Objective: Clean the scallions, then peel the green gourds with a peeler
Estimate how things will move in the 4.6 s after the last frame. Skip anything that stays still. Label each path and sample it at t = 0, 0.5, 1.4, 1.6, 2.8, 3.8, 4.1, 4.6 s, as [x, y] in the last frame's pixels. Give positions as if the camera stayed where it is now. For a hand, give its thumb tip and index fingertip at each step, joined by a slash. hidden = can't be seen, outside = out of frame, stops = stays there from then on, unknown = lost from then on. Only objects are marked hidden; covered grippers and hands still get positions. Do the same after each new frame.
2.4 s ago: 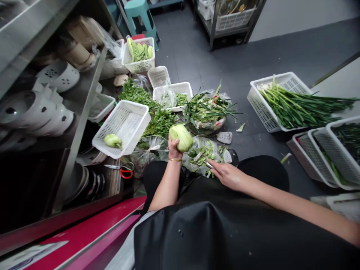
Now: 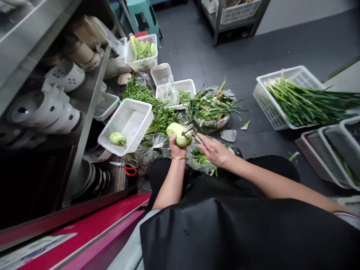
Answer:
pale green peeled gourd: [179, 134] [180, 135] [179, 136] [180, 137] [185, 135] [174, 140] [185, 139] [184, 137]
metal vegetable peeler: [192, 133] [191, 130] [208, 159] [196, 132] [203, 160] [214, 150] [205, 131] [214, 159]
left hand: [174, 134]/[175, 127] [176, 134]/[172, 127] [171, 136]/[172, 126] [171, 135]/[174, 127] [173, 134]/[178, 128] [174, 133]/[181, 127] [174, 135]/[187, 126] [177, 136]/[184, 127]
right hand: [202, 149]/[196, 137] [197, 141]/[193, 130] [212, 162]/[206, 154] [202, 143]/[196, 135] [212, 168]/[205, 158] [222, 157]/[216, 150] [212, 139]/[205, 129] [224, 167]/[214, 157]

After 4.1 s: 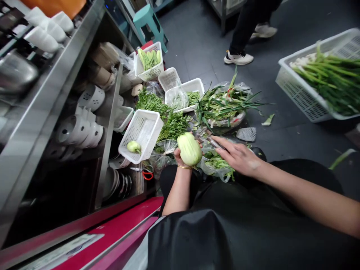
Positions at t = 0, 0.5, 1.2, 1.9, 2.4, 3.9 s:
pale green peeled gourd: [190, 149] [190, 146] [192, 146] [184, 142] [183, 142] [152, 125]
metal vegetable peeler: [209, 140] [223, 169] [222, 169] [218, 157] [206, 154] [217, 158]
left hand: [176, 146]/[192, 134] [180, 146]/[189, 135] [181, 147]/[189, 134] [169, 142]/[182, 134] [169, 140]/[175, 136] [207, 160]/[205, 157]
right hand: [218, 148]/[209, 136] [235, 179]/[223, 167] [236, 178]/[224, 166] [228, 165]/[221, 159] [213, 161]/[208, 153] [226, 162]/[223, 162]

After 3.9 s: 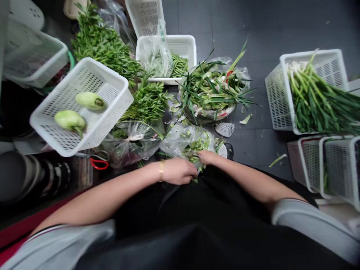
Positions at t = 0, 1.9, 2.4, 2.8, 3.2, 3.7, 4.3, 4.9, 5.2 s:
green gourd with long stem: hidden hidden hidden [188, 154] [199, 171] [174, 173] [178, 177] [169, 164] [162, 158]
metal vegetable peeler: [194, 154] [204, 143] [207, 143] [211, 149] [223, 167] [190, 173] [187, 167] [179, 168] [203, 178]
left hand: [187, 170]/[185, 164] [193, 152]/[193, 149] [185, 144]/[185, 144] [179, 152]/[179, 148] [178, 168]/[185, 153] [162, 164]/[172, 150] [171, 162]/[179, 154] [150, 150]/[165, 142] [143, 143]/[156, 139]
right hand: [202, 160]/[199, 158] [206, 149]/[206, 147] [207, 149]/[206, 147] unknown

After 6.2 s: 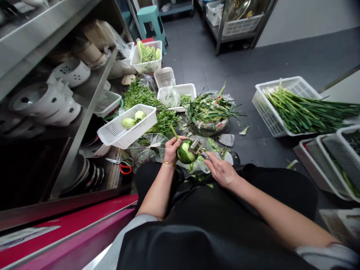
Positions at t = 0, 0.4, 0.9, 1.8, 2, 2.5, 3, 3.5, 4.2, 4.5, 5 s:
green gourd with long stem: [187, 151] [181, 144] [175, 143] [180, 145] [180, 145] [183, 146] [184, 147] [191, 150] [196, 156] [198, 157] [191, 151]
metal vegetable peeler: [199, 150] [207, 148] [204, 154] [200, 163] [206, 154] [205, 153] [209, 152] [209, 154] [200, 147] [203, 150] [199, 152]
left hand: [178, 137]/[182, 136] [168, 132]/[175, 132] [163, 132]/[171, 132] [172, 135]/[177, 136] [172, 136]/[177, 137] [175, 135]/[180, 137] [176, 135]/[182, 136] [186, 140]/[192, 141] [188, 140]/[195, 141] [193, 141]/[193, 146] [183, 135]/[184, 141]
right hand: [205, 163]/[203, 156] [212, 161]/[209, 156] unknown

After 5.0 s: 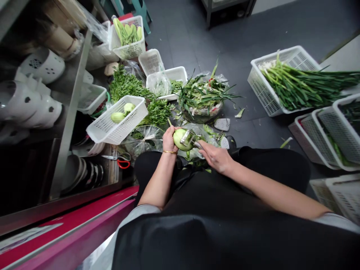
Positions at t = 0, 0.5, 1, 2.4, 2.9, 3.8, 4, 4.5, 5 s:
green gourd with long stem: [184, 140] [179, 137] [179, 137] [185, 145] [184, 143] [176, 137] [181, 139] [185, 142] [183, 138]
metal vegetable peeler: [191, 140] [191, 139] [190, 143] [205, 134] [191, 132] [211, 151] [185, 133] [187, 134] [186, 138]
left hand: [173, 124]/[176, 131] [167, 125]/[171, 130] [166, 123]/[171, 129] [169, 124]/[176, 132] [178, 130]/[181, 131] [168, 130]/[173, 129] [173, 129]/[177, 127] [178, 129]/[180, 131] [175, 125]/[177, 130]
right hand: [203, 153]/[200, 144] [204, 154]/[200, 145] [202, 154]/[199, 145] [204, 148]/[202, 136] [196, 142]/[193, 131] [215, 157]/[212, 148] [197, 146]/[192, 134] [201, 148]/[196, 136] [200, 151]/[197, 139]

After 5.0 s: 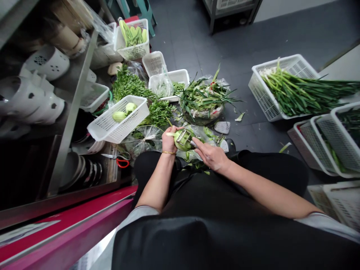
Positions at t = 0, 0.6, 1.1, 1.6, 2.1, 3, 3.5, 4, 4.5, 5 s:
green gourd with long stem: [184, 140] [178, 137] [181, 139] [182, 145] [183, 149] [174, 136] [175, 135] [184, 145] [181, 141] [183, 140]
metal vegetable peeler: [187, 140] [204, 154] [202, 154] [208, 159] [189, 144] [188, 134] [187, 139] [198, 145] [183, 134] [188, 140]
left hand: [177, 126]/[178, 131] [168, 125]/[170, 130] [171, 127]/[173, 131] [177, 132]/[178, 135] [178, 133]/[180, 136] [161, 124]/[165, 130] [160, 126]/[163, 131] [176, 131]/[184, 132] [175, 128]/[180, 130] [172, 126]/[177, 131]
right hand: [201, 153]/[197, 141] [209, 157]/[206, 149] [210, 161]/[206, 152] [216, 166]/[212, 158] [202, 158]/[196, 146] [204, 149]/[199, 137] [197, 152]/[195, 142] [189, 148]/[192, 138] [193, 149]/[191, 137] [201, 154]/[197, 144]

